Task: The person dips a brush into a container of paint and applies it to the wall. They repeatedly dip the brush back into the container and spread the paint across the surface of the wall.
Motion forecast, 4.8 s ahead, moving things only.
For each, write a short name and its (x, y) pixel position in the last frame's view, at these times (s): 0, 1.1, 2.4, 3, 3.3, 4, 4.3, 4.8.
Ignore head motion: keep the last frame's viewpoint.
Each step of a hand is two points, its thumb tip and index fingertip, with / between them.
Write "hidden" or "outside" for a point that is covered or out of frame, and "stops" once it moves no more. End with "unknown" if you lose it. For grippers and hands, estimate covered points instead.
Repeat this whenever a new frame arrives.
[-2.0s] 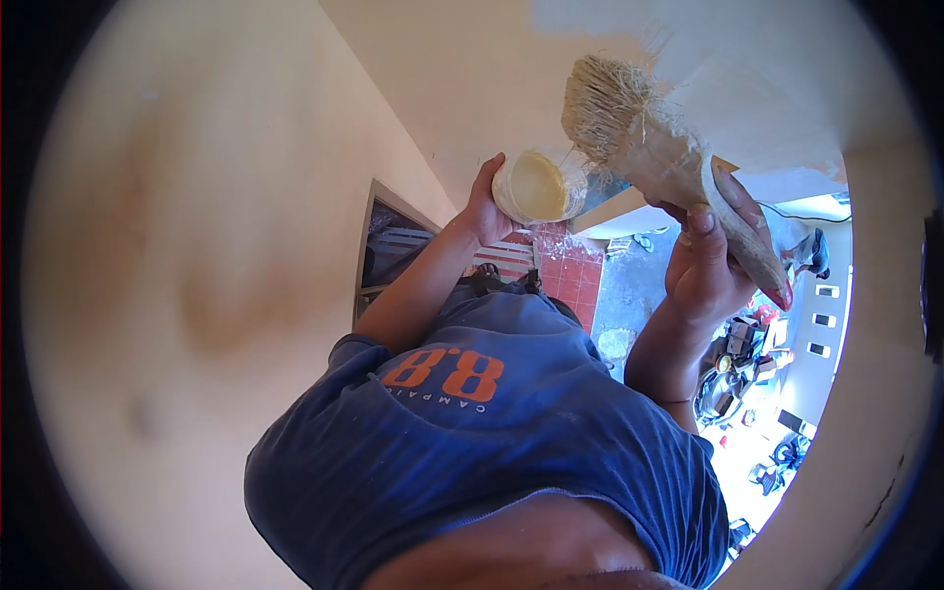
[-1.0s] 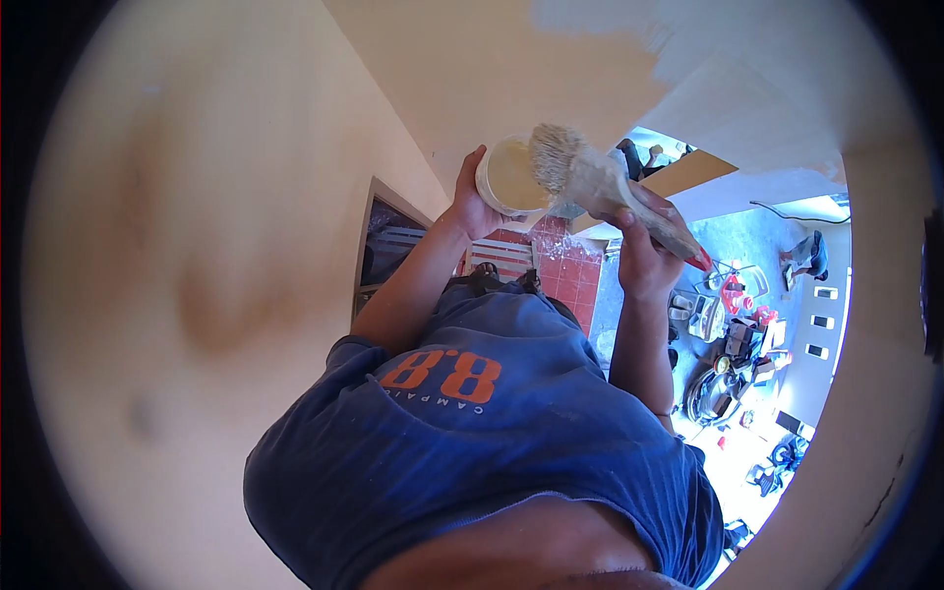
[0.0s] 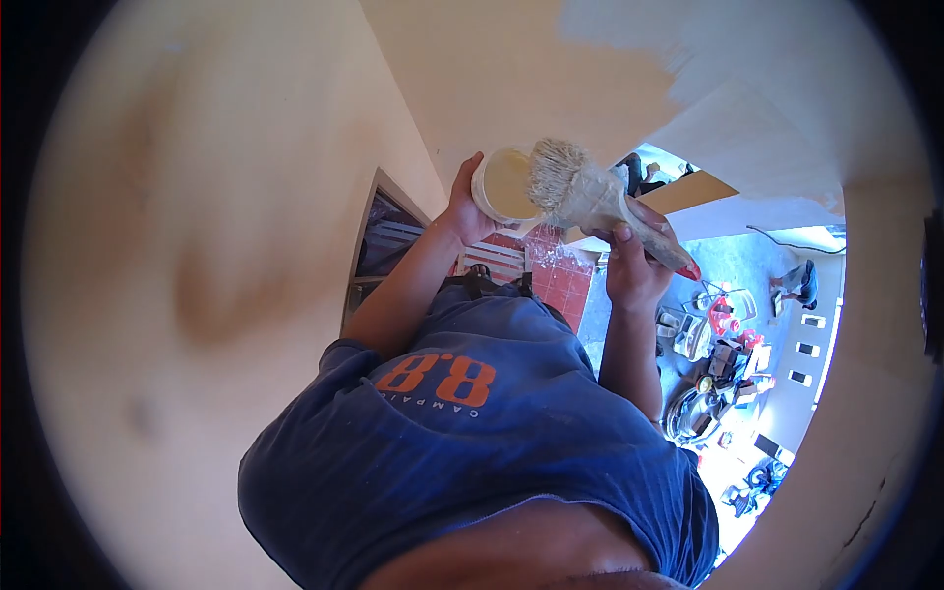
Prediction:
left hand: (467, 151)/(524, 157) (479, 158)/(532, 163) (469, 158)/(519, 162) stops
right hand: (617, 224)/(620, 202) (621, 236)/(624, 214) (609, 215)/(611, 194) (609, 223)/(612, 201) (619, 228)/(621, 204) (625, 212)/(627, 186) (640, 210)/(632, 183) (632, 205)/(623, 180)

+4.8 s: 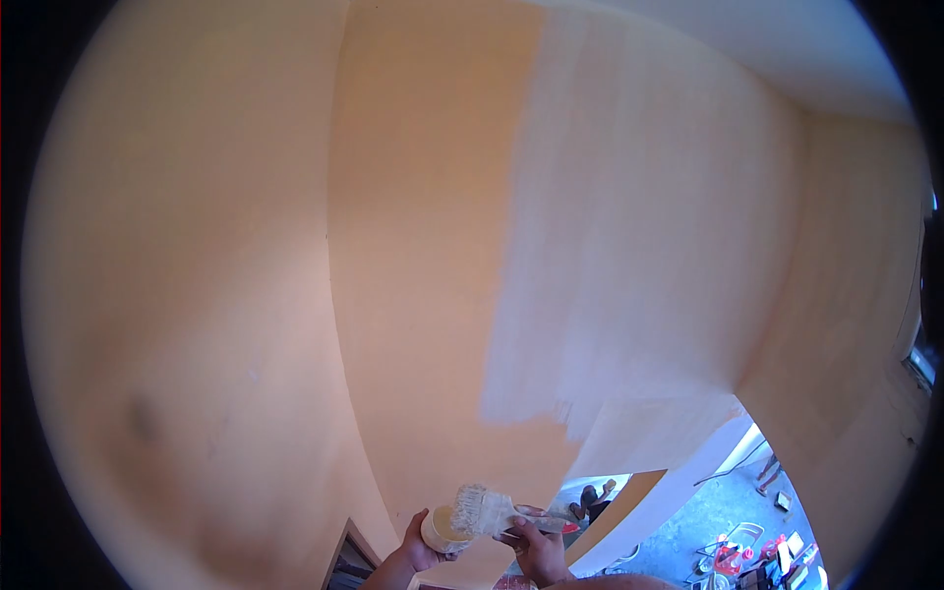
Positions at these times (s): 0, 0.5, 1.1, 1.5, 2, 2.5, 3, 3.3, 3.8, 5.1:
paintbrush with red-tipped handle: (503, 513) (492, 512) (491, 513) (490, 514) (554, 436) (610, 263) (640, 176) (637, 134) (640, 144) (587, 146)
clear plastic paint container: (445, 530) (444, 525) (443, 525) (443, 527) (447, 459) (422, 262) (434, 162) (435, 149) (437, 190) (445, 200)
left hand: (424, 510)/(461, 517) (421, 504)/(458, 509) (420, 502)/(453, 509) (421, 504)/(454, 509) (417, 455)/(460, 457) (388, 272)/(429, 267) (410, 178)/(439, 173) (406, 168)/(427, 159) (423, 208)/(421, 199) (441, 215)/(428, 213)
right hand: (516, 519)/(513, 507) (509, 520)/(514, 505) (511, 522)/(512, 508) (511, 521)/(513, 506) (572, 444)/(566, 436) (630, 277)/(625, 274) (656, 189)/(652, 181) (648, 140)/(648, 134) (644, 150)/(648, 139) (588, 150)/(583, 133)

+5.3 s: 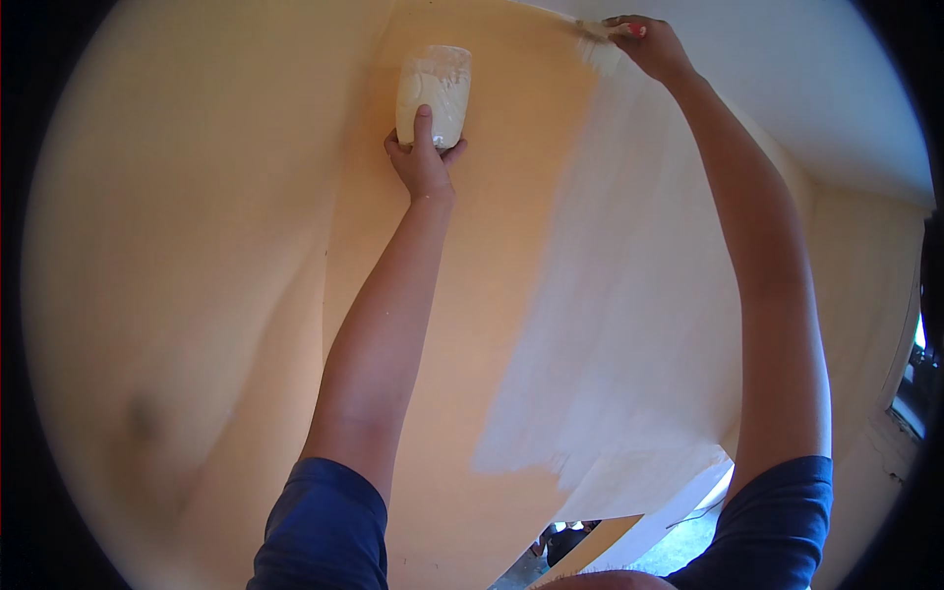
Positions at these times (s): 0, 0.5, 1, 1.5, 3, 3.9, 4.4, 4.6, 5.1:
paintbrush with red-tipped handle: (609, 29) (595, 93) (599, 49) (607, 50) (594, 112) (600, 159) (593, 245) (592, 234) (590, 209)
clear plastic paint container: (434, 97) (433, 96) (433, 97) (433, 97) (436, 97) (437, 117) (439, 118) (439, 118) (436, 103)
left hand: (427, 107)/(410, 122) (420, 107)/(409, 121) (420, 109)/(410, 119) (420, 111)/(411, 119) (416, 111)/(416, 114) (416, 106)/(431, 103) (408, 114)/(436, 105) (416, 112)/(427, 102) (414, 117)/(419, 112)
right hand: (612, 40)/(609, 29) (597, 98)/(591, 84) (600, 57)/(596, 43) (612, 64)/(605, 50) (589, 128)/(589, 119) (593, 172)/(595, 161) (589, 245)/(573, 228) (624, 73)/(622, 58) (594, 199)/(581, 183)

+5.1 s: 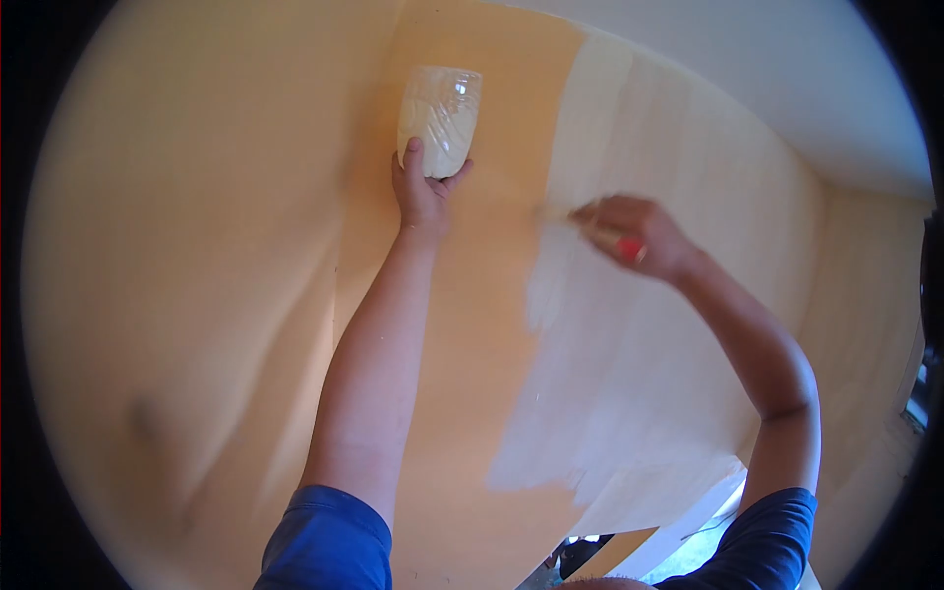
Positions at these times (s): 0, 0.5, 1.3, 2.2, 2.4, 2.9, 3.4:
paintbrush with red-tipped handle: (594, 232) (602, 73) (580, 45) (592, 33) (591, 52) (558, 190) (584, 19)
right hand: (599, 222)/(586, 204) (610, 72)/(604, 59) (588, 55)/(585, 40) (596, 40)/(589, 28) (596, 50)/(590, 38) (565, 192)/(553, 179) (578, 34)/(582, 26)

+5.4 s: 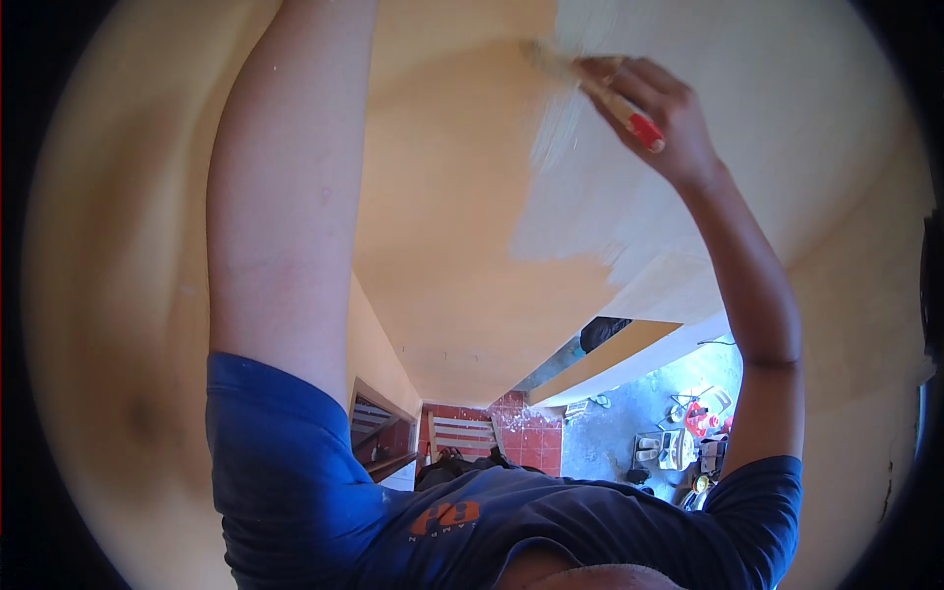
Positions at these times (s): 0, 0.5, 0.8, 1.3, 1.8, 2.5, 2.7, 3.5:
paintbrush with red-tipped handle: hidden hidden hidden outside (554, 82) outside hidden hidden

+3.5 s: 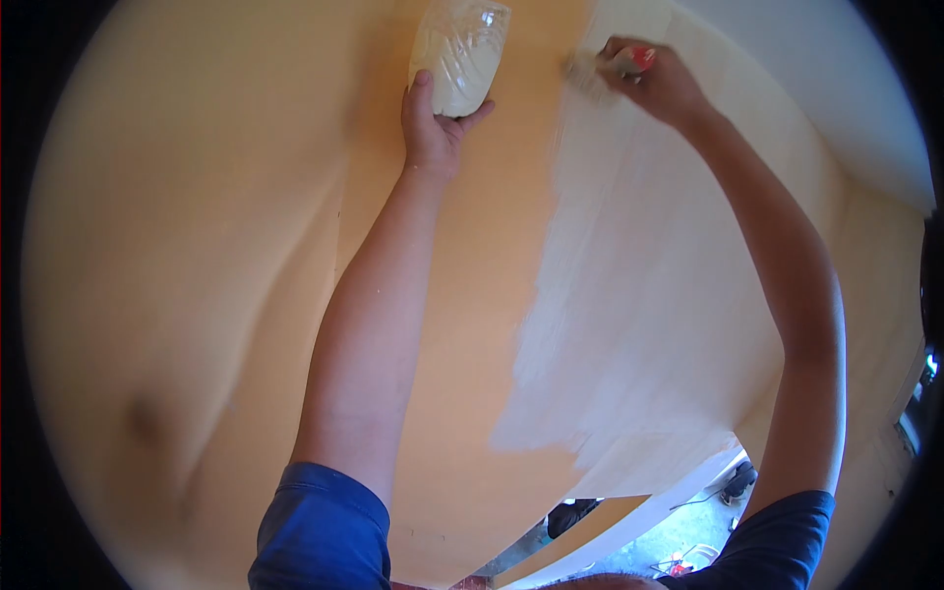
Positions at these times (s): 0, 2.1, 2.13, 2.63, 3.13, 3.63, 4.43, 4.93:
paintbrush with red-tipped handle: (608, 69) hidden hidden hidden (504, 377) (609, 67) (641, 33) (616, 61)
clear plastic paint container: (459, 58) hidden hidden hidden hidden (457, 63) (461, 102) (462, 101)

